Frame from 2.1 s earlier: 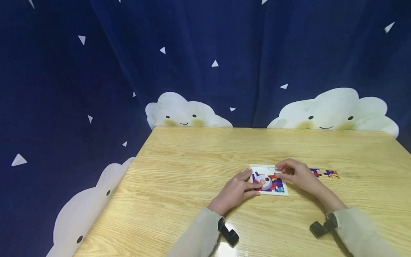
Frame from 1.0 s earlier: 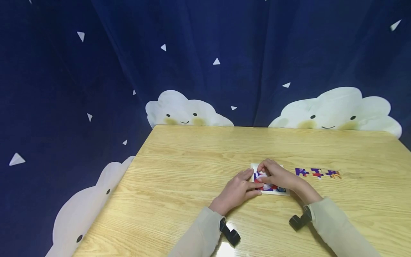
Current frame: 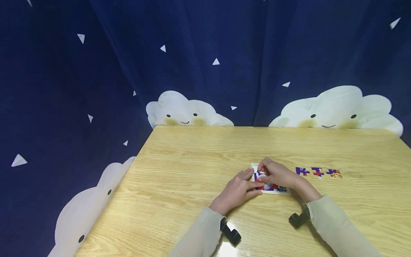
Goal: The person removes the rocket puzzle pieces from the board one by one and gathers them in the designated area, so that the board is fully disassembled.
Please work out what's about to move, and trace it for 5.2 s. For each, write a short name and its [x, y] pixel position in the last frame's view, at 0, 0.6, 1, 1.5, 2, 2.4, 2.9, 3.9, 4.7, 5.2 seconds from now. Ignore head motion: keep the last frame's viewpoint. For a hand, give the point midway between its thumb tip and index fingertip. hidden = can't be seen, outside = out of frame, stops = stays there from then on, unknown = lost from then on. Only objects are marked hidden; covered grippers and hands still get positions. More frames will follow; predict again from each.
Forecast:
purple and white puzzle piece: [258, 175] [259, 175] [259, 175] [260, 174] [268, 174] [279, 176] [293, 181] [304, 183] stops
right hand: [260, 174] [261, 174] [262, 174] [264, 172] [272, 172] [283, 175] [297, 179] [309, 182] stops

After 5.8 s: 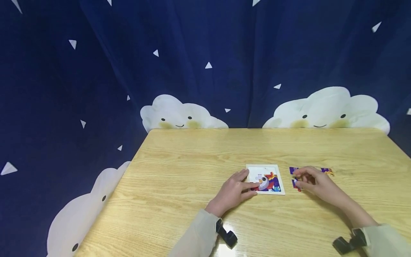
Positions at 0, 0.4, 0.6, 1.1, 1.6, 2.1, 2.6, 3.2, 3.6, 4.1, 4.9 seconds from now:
white rocket porthole puzzle piece: [263, 178] [263, 178] [263, 178] [263, 178] [263, 178] [264, 178] [263, 178] [264, 178] [267, 177] [274, 179] [292, 181]
right hand: [295, 179] [281, 178] [275, 177] [267, 177] [267, 178] [267, 178] [269, 176] [269, 176] [274, 176] [280, 177] [297, 178]

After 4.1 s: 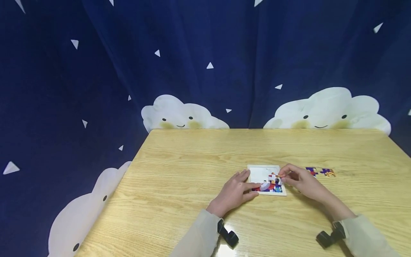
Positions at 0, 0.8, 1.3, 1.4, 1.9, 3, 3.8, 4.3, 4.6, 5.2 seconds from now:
white rocket porthole puzzle piece: [275, 179] [293, 182] [305, 184] [308, 184] [317, 185] stops
right hand: [282, 177] [298, 178] [310, 180] [313, 180] [324, 181] [323, 181] [313, 179] [288, 180] [278, 179] [275, 179]

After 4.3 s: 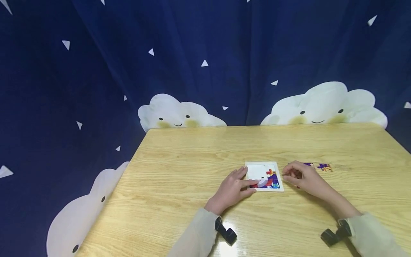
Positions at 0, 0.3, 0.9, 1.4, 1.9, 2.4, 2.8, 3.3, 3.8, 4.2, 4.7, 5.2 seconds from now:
orange, red and purple puzzle piece: [272, 176] [272, 176] [272, 175] [272, 174] [272, 172] [272, 172] [275, 170] [285, 172] [301, 173] [311, 175] [325, 178] [334, 180]
right hand: [285, 176] [275, 175] [272, 176] [272, 174] [272, 172] [274, 169] [277, 167] [288, 169] [305, 170] [313, 171] [328, 174] [336, 175]

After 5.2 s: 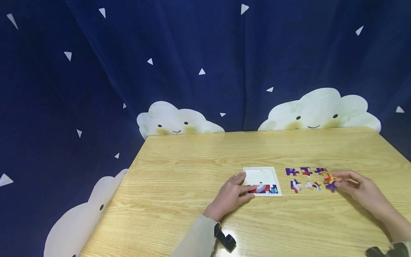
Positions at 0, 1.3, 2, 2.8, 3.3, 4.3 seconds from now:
right hand: [333, 179] [335, 182] [328, 179] [278, 183] [258, 187] [256, 188]

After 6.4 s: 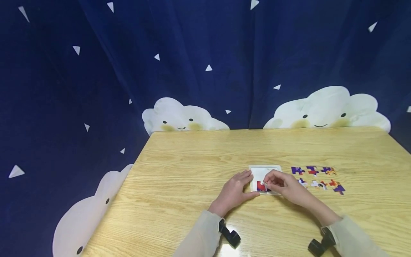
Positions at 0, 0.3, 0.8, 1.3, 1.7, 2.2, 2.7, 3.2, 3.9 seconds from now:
red corner puzzle piece: [261, 186] [268, 188] [280, 193] [293, 198] [303, 201] [306, 202] stops
right hand: [266, 184] [273, 187] [286, 192] [299, 195] [308, 198] [311, 199] [312, 198] [312, 198] [304, 194]

